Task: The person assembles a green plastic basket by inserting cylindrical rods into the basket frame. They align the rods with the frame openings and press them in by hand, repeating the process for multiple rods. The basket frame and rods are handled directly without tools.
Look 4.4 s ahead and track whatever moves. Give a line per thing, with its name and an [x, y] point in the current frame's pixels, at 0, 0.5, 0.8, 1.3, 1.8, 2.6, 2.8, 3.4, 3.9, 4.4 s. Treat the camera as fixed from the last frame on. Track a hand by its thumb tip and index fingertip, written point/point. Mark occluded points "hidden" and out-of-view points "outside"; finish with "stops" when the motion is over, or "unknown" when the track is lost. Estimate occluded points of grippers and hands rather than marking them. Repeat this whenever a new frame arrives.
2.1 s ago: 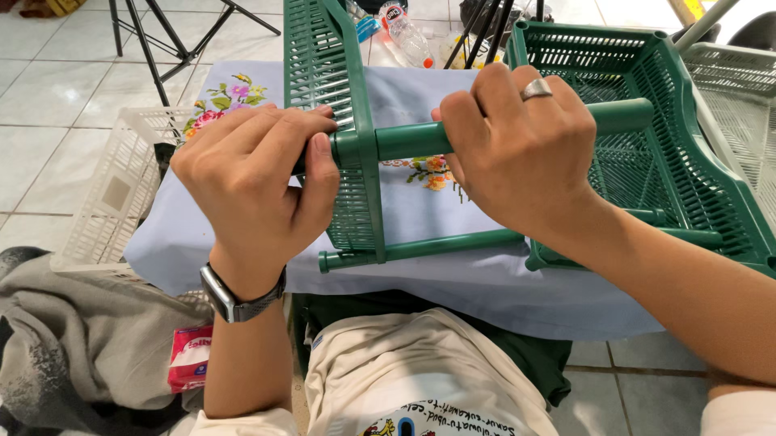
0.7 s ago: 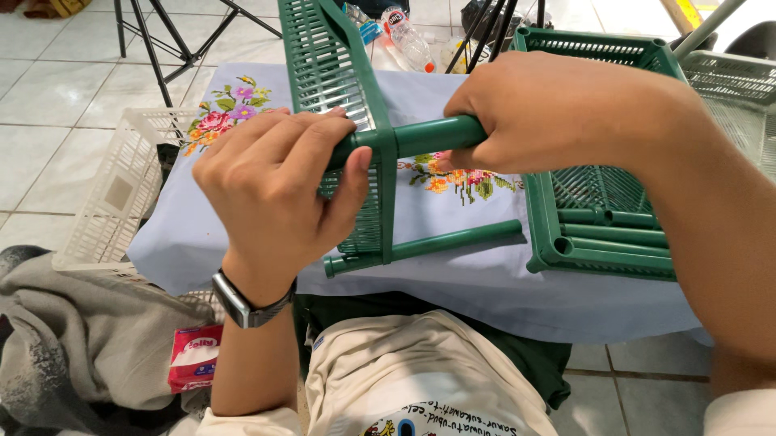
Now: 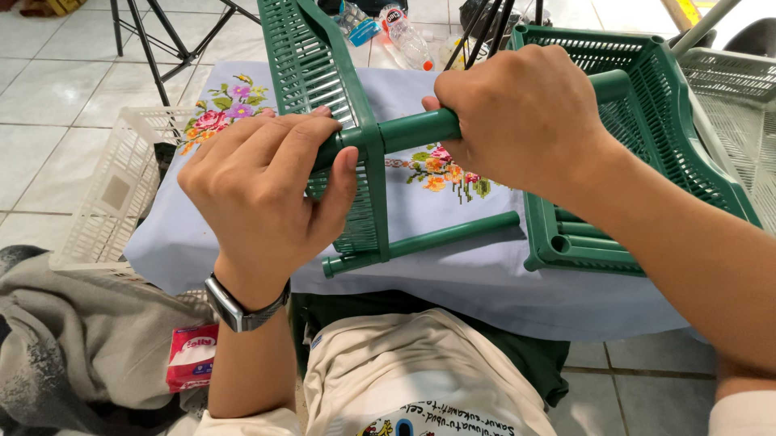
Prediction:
green plastic rod: [504, 111] [503, 114] [502, 113] [509, 113] [510, 111] stops
left hand: [349, 140]/[325, 126] [351, 139]/[326, 127] [347, 139]/[324, 132] [353, 136]/[329, 124] [381, 145]/[349, 88] [410, 176]/[387, 100] [410, 175]/[390, 101] [412, 187]/[399, 99] [409, 182]/[393, 114] [411, 178]/[395, 111]
right hand: [444, 135]/[454, 116] [433, 106]/[467, 118] [435, 106]/[472, 112] [423, 108]/[470, 114] [426, 107]/[473, 115] [434, 127]/[469, 118] [451, 145]/[476, 118] [448, 140]/[462, 110] [460, 137]/[475, 125] [434, 110]/[463, 117]

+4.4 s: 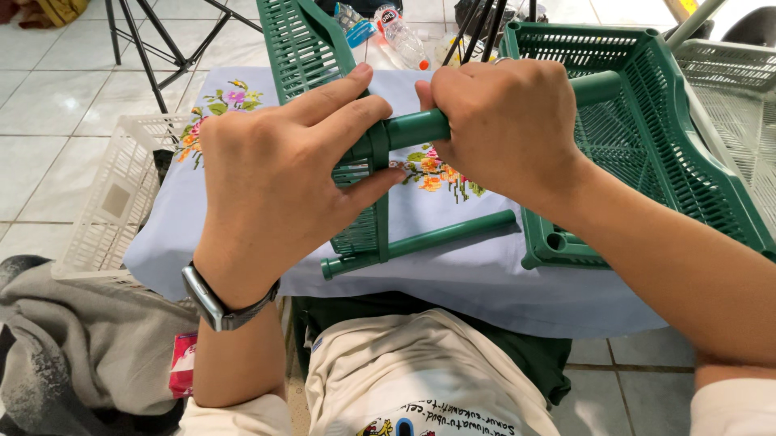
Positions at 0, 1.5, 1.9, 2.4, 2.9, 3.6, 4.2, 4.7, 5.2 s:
left hand: [400, 177]/[381, 110] [397, 178]/[374, 113] [397, 182]/[374, 114] [402, 181]/[379, 116] [404, 172]/[381, 112] [403, 169]/[384, 113] [399, 167]/[375, 111] [400, 160]/[377, 108] [394, 167]/[374, 109]
right hand: [423, 109]/[452, 115] [443, 148]/[453, 133] [419, 111]/[456, 103] [419, 138]/[465, 138] [411, 106]/[466, 130] [419, 88]/[462, 119] [423, 85]/[459, 113] [408, 99]/[461, 119] [435, 136]/[453, 117]

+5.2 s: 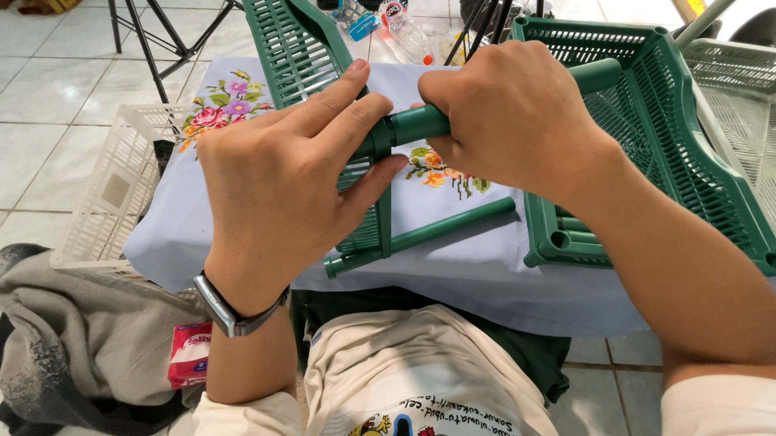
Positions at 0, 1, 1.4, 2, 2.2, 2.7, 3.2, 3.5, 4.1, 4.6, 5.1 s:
green plastic rod: [506, 102] [508, 98] [512, 97] [512, 100] [513, 105] [507, 109] [511, 112] [494, 144] [478, 173] [470, 176] [476, 195]
left hand: [397, 163]/[378, 104] [394, 166]/[375, 105] [397, 168]/[375, 105] [394, 172]/[375, 112] [397, 173]/[378, 112] [393, 168]/[373, 110] [397, 168]/[381, 104] [388, 163]/[371, 102] [365, 123]/[337, 91] [355, 190]/[320, 146] [371, 265]/[326, 257]
right hand: [438, 132]/[457, 114] [405, 96]/[461, 103] [428, 128]/[465, 112] [454, 143]/[464, 129] [440, 153]/[457, 150] [429, 131]/[459, 109] [438, 143]/[470, 119] [448, 166]/[447, 158] [427, 184]/[435, 180] [420, 190]/[430, 179] [441, 208]/[458, 194]

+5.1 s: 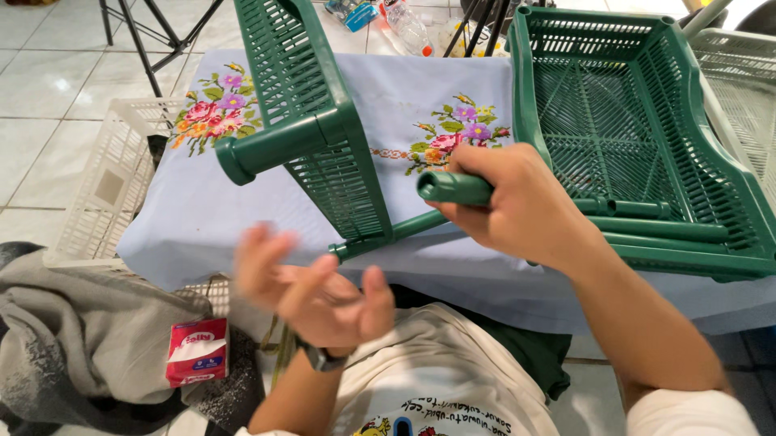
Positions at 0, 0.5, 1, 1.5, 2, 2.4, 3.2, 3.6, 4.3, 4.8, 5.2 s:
green plastic rod: [480, 194] [484, 247] [484, 250] [500, 252] [497, 249] [498, 246] [588, 181] [646, 150] [650, 163] [630, 178] [623, 178]
left hand: [371, 266]/[325, 259] [381, 298]/[426, 256] [445, 330]/[447, 277] [482, 375]/[474, 277] [481, 371]/[474, 275] [485, 362]/[475, 272] [492, 243]/[517, 199] [526, 187]/[567, 149] [549, 167]/[564, 166] [547, 172]/[550, 179] [548, 171]/[550, 179]
right hand: [444, 208]/[461, 193] [445, 277]/[450, 254] [450, 237]/[465, 188] [539, 180]/[518, 134] [524, 175]/[509, 142] [524, 177]/[511, 136] [670, 163]/[685, 112] [741, 171]/[773, 117] [719, 181]/[749, 141] [680, 188]/[704, 163] [672, 190]/[691, 167]

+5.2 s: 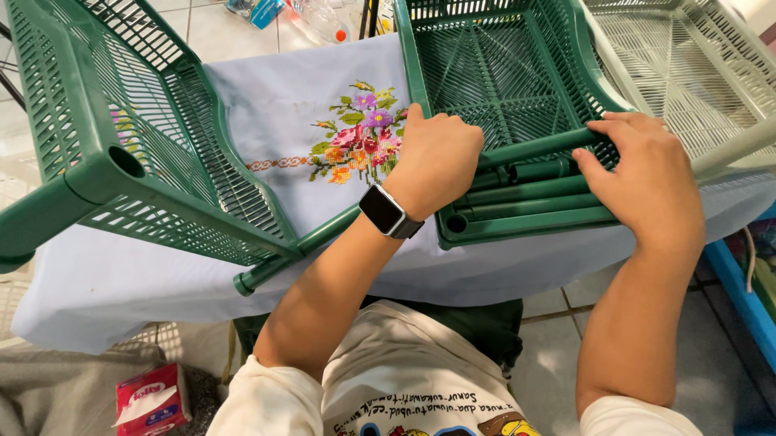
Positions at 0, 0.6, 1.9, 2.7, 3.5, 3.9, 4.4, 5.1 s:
green slotted basket frame: [143, 140] [143, 140] [143, 140] [143, 140] [143, 140] [191, 142] [183, 144] [185, 146]
green plastic rod: [530, 149] [532, 154] [527, 164] stops
left hand: [456, 155]/[460, 162] [455, 157]/[459, 165] [490, 148]/[486, 113] [387, 276]/[387, 248] [342, 287]/[335, 270] [314, 273]/[296, 258] [314, 274]/[305, 257] [313, 276]/[299, 258]
right hand: [580, 152]/[595, 124] [574, 156]/[584, 126] [624, 157]/[625, 141] [452, 241]/[458, 217] [357, 269]/[344, 250] [341, 253]/[324, 226] stops

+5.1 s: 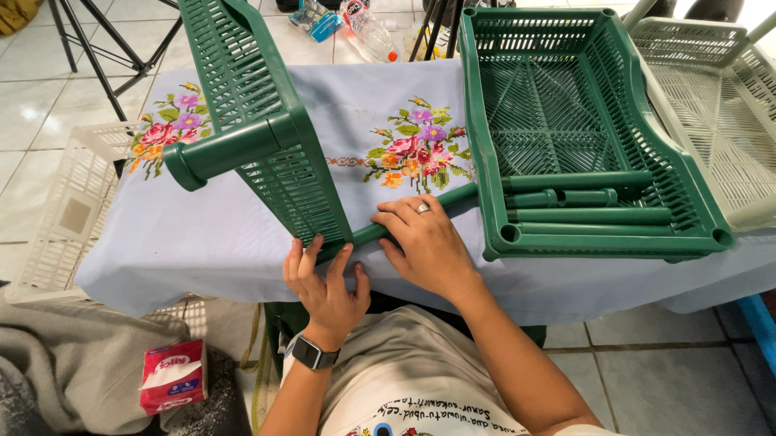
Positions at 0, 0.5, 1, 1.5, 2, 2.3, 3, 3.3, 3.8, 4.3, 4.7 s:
green slotted basket frame: [273, 126] [274, 126] [254, 125] [254, 100] [197, 101] [203, 103] [302, 93] [307, 84] [295, 78] stops
green plastic rod: [416, 214] [417, 214] [415, 216] [405, 219] [410, 222] [465, 208] [524, 178] [534, 169] [523, 148] [526, 148] [527, 141]
left hand: [354, 263]/[346, 244] [353, 263]/[346, 245] [349, 264]/[344, 249] [329, 254]/[328, 242] [309, 267]/[299, 247] [303, 257]/[308, 241] [297, 194]/[303, 193] [309, 193]/[333, 179] [244, 124]/[365, 101] [281, 149]/[373, 109] [252, 134]/[365, 109]
right hand: [384, 244]/[376, 218] [385, 243]/[377, 218] [381, 245]/[373, 222] [368, 248]/[360, 220] [353, 263]/[342, 224] [384, 258]/[371, 209] [475, 231]/[496, 191] [475, 222]/[500, 199] [460, 202]/[505, 156] [468, 201]/[510, 152] [479, 194]/[524, 136]

